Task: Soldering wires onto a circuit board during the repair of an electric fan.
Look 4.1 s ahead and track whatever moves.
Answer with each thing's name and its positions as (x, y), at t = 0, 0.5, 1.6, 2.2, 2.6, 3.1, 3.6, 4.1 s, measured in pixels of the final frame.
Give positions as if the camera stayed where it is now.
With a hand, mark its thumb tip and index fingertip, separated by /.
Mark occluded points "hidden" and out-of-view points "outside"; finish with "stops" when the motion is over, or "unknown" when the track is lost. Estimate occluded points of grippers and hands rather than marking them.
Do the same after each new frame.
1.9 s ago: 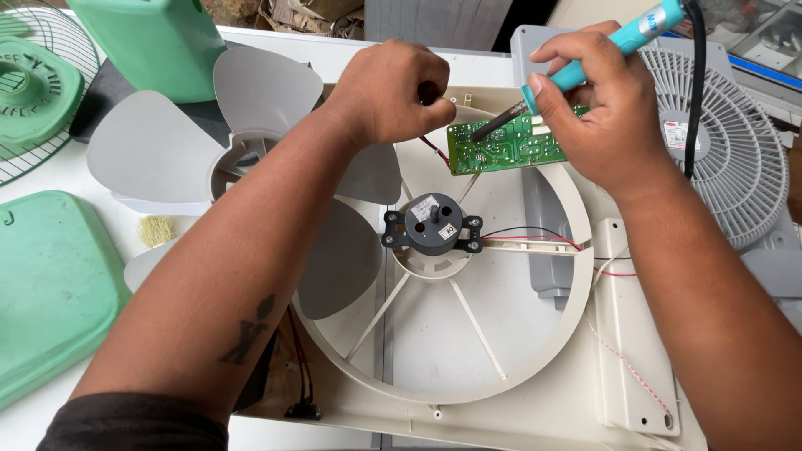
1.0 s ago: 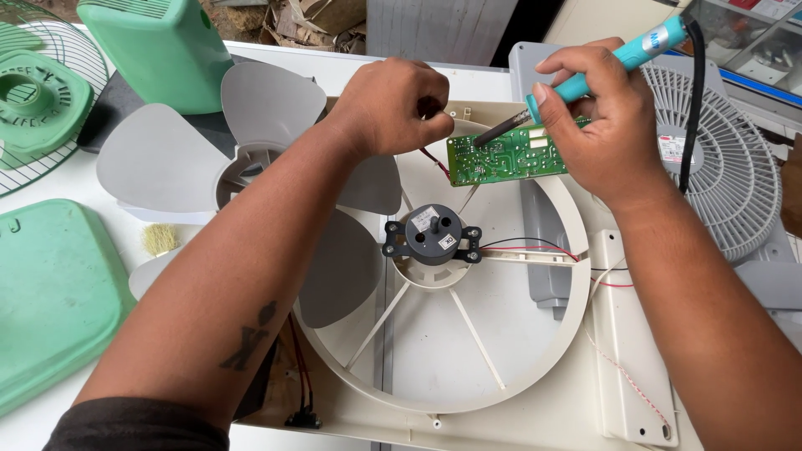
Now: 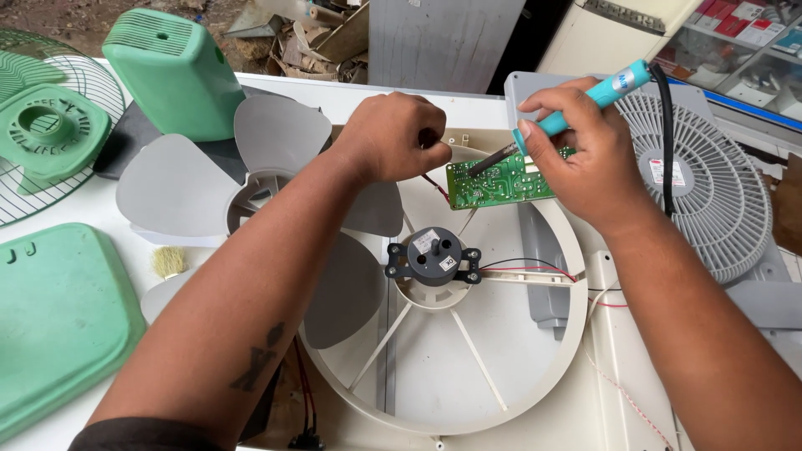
turquoise soldering iron: (559, 120) (584, 109) (590, 110) (579, 114) (579, 114) (607, 108) (642, 100) (619, 123)
small coil of solder wire: (427, 139) (428, 132) (435, 146) (434, 144) (433, 144) (436, 136) (452, 133) (462, 166)
left hand: (436, 147)/(423, 150) (435, 143)/(436, 144) (445, 155)/(444, 156) (445, 153)/(441, 155) (442, 154)/(442, 157) (444, 150)/(444, 155) (473, 139)/(469, 149) (467, 177)/(473, 181)
right hand: (527, 126)/(525, 110) (554, 106)/(554, 90) (563, 107)/(559, 92) (551, 114)/(545, 100) (551, 116)/(545, 101) (582, 101)/(577, 83) (619, 89)/(608, 74) (595, 124)/(577, 111)

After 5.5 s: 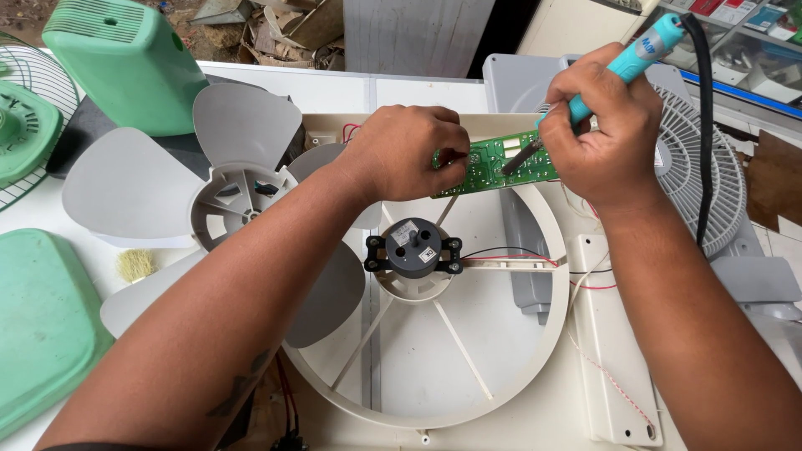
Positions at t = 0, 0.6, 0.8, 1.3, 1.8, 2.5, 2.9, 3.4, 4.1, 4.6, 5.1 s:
turquoise soldering iron: (589, 100) (585, 104) (584, 104) (606, 92) (626, 83) (600, 92) (593, 94) (602, 91) (592, 93) stops
right hand: (564, 100)/(554, 101) (562, 108)/(552, 106) (562, 108)/(551, 107) (578, 97)/(569, 94) (597, 83)/(591, 77) (574, 91)/(566, 89) (569, 94)/(559, 92) (575, 92)/(565, 86) (563, 97)/(553, 95) (571, 92)/(563, 83) (569, 93)/(561, 83)

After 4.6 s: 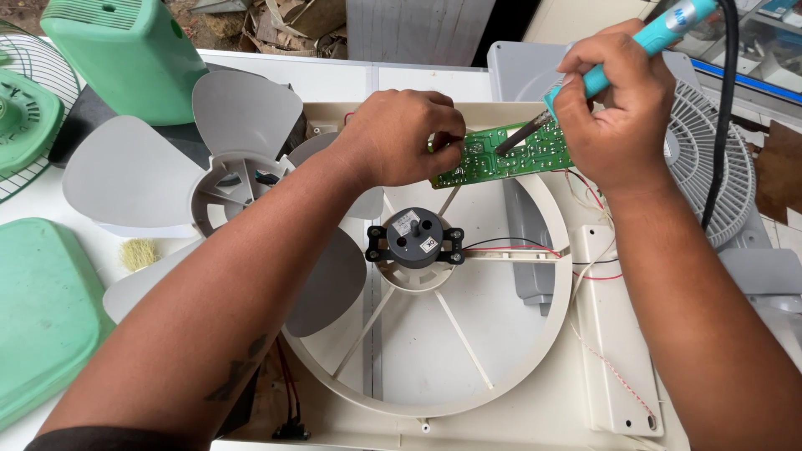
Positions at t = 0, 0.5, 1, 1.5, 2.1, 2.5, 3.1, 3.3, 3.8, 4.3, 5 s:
turquoise soldering iron: (601, 76) (601, 80) (589, 83) (580, 86) (657, 73) (638, 50) (681, 28) (735, 73) (712, 143) (736, 98) (704, 101)
small coil of solder wire: (444, 139) (443, 140) (443, 139) (446, 134) (449, 136) (446, 125) (449, 129) (456, 128) (468, 132) (471, 132) (492, 119)
left hand: (450, 144)/(448, 151) (448, 145)/(446, 152) (448, 145)/(445, 152) (452, 140)/(455, 145) (456, 142)/(459, 146) (450, 128)/(452, 134) (459, 135)/(455, 142) (464, 133)/(460, 139) (476, 134)/(478, 139) (480, 135)/(479, 136) (493, 118)/(507, 98)
right hand: (576, 78)/(567, 69) (574, 79)/(566, 69) (567, 89)/(552, 86) (559, 93)/(542, 91) (645, 56)/(627, 47) (634, 45)/outside (691, 15)/(701, 5) (741, 41)/(762, 47) (711, 125)/(717, 138) (752, 62)/(754, 88) (720, 74)/(722, 92)

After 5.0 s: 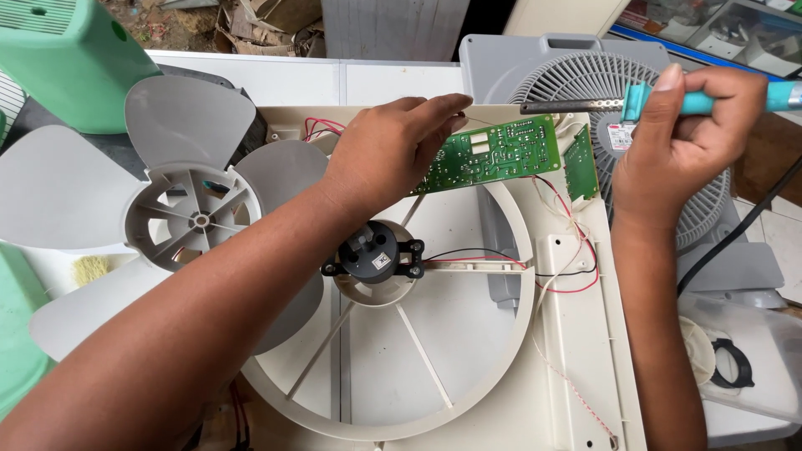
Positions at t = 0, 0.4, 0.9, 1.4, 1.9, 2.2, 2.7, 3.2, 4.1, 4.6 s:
turquoise soldering iron: (667, 101) (662, 99) (670, 100) (685, 103) (670, 100) (664, 100) (658, 100) (627, 104) (623, 109) (633, 108)
small coil of solder wire: (451, 123) (446, 119) (452, 107) (452, 102) (431, 101) (431, 107) (431, 109) (431, 112) (432, 112) (430, 105)
left hand: (451, 122)/(466, 100) (435, 123)/(464, 113) (464, 112)/(470, 93) (462, 108)/(455, 127) (445, 109)/(436, 108) (444, 114)/(435, 115) (445, 120)/(437, 120) (442, 121)/(437, 123) (446, 120)/(438, 123) (442, 114)/(435, 116)
right hand: (682, 73)/(685, 92) (683, 66)/(683, 89) (694, 68)/(693, 90) (690, 72)/(692, 89) (669, 71)/(672, 89) (663, 70)/(666, 90) (653, 72)/(658, 89) (608, 87)/(619, 98) (601, 87)/(611, 107) (615, 87)/(623, 103)

